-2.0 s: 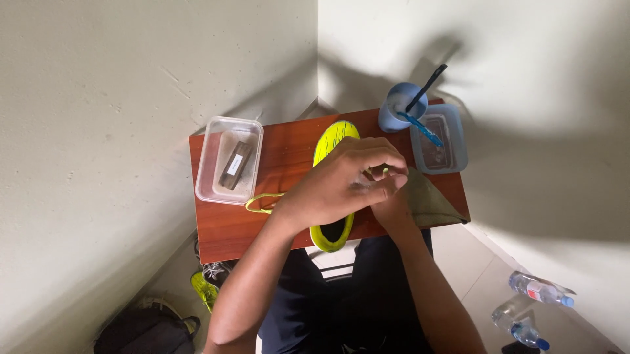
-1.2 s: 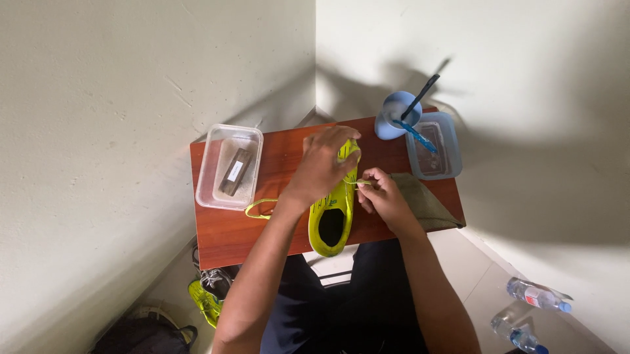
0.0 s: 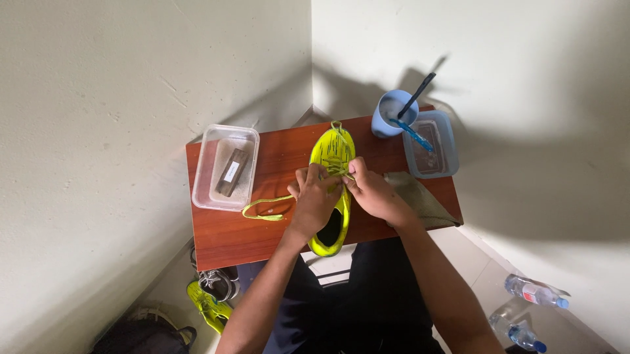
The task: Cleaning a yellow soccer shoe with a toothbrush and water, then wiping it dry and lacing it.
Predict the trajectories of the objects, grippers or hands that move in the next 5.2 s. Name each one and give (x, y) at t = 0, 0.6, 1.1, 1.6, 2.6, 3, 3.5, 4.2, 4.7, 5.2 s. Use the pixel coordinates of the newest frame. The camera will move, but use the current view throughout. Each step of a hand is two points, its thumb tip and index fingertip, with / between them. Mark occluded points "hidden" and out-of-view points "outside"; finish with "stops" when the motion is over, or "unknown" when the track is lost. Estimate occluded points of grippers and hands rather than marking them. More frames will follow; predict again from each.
neon yellow soccer shoe: (331, 190) (332, 191) (325, 194) stops
yellow shoelace: (341, 175) (354, 179) (346, 184) (345, 184) (345, 183) (341, 182) (310, 190) (325, 178) (313, 181) (294, 201)
left hand: (339, 186)/(338, 188) (329, 191)/(329, 194) (315, 191)/(317, 192) (331, 201)/(330, 194) (328, 187)/(327, 186) (324, 183)/(327, 185) (262, 195)/(264, 207) (320, 184)/(321, 187) (314, 195)/(318, 203) (315, 246)/(305, 253)
right hand: (347, 181)/(353, 175) (390, 161)/(411, 147) (409, 180)/(422, 168) (387, 178)/(392, 168) (382, 184)/(393, 163) (370, 183)/(374, 160) (349, 183)/(351, 168) (348, 181)/(346, 171) (333, 194)/(337, 176) (346, 204)/(348, 195)

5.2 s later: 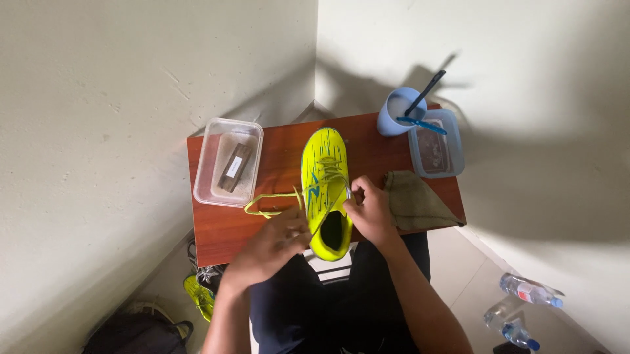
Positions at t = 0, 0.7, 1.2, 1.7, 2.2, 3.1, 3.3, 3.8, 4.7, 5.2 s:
yellow shoelace: (297, 199) (322, 188) (311, 180) (312, 215) (341, 182) (337, 173) (328, 174) stops
left hand: (318, 245)/(309, 252) (307, 200)/(307, 191) (275, 187)/(276, 187) (294, 221)/(294, 231) (257, 193)/(267, 212) (327, 198)/(318, 189) (339, 211)/(326, 200) (335, 213)/(331, 198) (329, 200)/(326, 188) (320, 195)/(321, 185)
right hand: (348, 202)/(351, 193) (355, 197)/(359, 189) (354, 198)/(356, 187) (326, 215)/(327, 209) (425, 165)/(438, 158) (351, 168)/(343, 168) (336, 180)/(333, 182) (344, 179)/(332, 183) (341, 183)/(333, 179) (327, 187)/(337, 201)

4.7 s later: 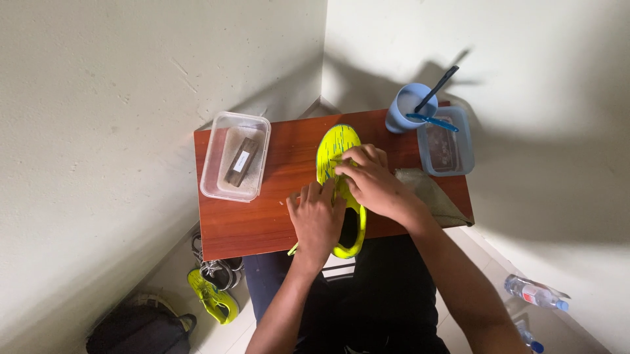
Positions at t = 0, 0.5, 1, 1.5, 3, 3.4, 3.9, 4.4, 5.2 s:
yellow shoelace: (337, 169) (337, 172) (338, 172) (334, 174) (347, 176) (366, 189) (374, 189) (356, 187) (349, 186)
left hand: (336, 196)/(333, 184) (327, 191)/(329, 182) (330, 192)/(330, 181) (331, 187)/(330, 179) (340, 202)/(330, 189) (339, 199)/(330, 185) (353, 206)/(344, 203) (285, 193)/(292, 197) (401, 192)/(402, 207)
right hand: (350, 180)/(341, 175) (335, 184)/(345, 198) (339, 185)/(352, 198) (335, 180)/(350, 191) (356, 192)/(360, 193) (409, 193)/(406, 201) (433, 202)/(430, 205) (417, 201)/(420, 203) (421, 182)/(407, 193)

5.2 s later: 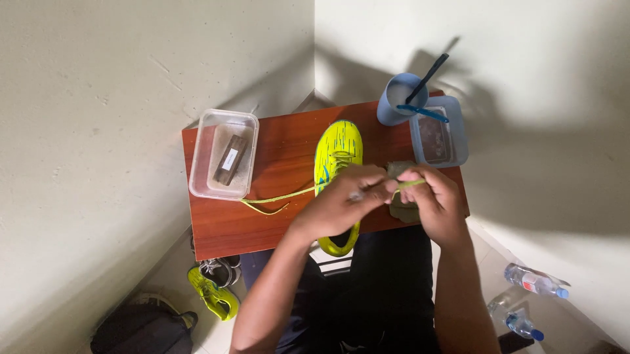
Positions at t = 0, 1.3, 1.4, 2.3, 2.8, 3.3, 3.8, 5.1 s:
yellow shoelace: (340, 182) (357, 183) (356, 183) (345, 173) (347, 168) (353, 181) (353, 178) (338, 172)
left hand: (391, 188)/(394, 203) (358, 154)/(361, 152) (357, 152)/(354, 135) (349, 190)/(348, 195) (343, 188)/(342, 189) (328, 186)/(329, 189) (345, 180)/(345, 187) (341, 182)/(338, 184)
right hand: (414, 175)/(400, 187) (365, 185)/(367, 184) (364, 184)/(366, 184) (357, 183)/(354, 181) (368, 173)/(362, 175) (408, 162)/(409, 165) (383, 173)/(392, 162) (358, 176)/(357, 168)

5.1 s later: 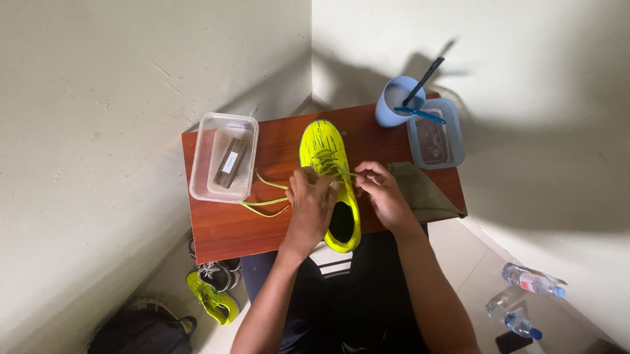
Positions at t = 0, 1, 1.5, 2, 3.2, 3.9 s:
left hand: (338, 184)/(335, 186) (308, 252)/(315, 234) (314, 194)/(312, 192) (306, 194)/(306, 192) (281, 190)/(281, 174) (324, 195)/(318, 184)
right hand: (355, 178)/(353, 170) (355, 191)/(355, 177) (351, 188)/(354, 174) (347, 191)/(349, 171) (389, 172)/(388, 150) (341, 180)/(332, 177)

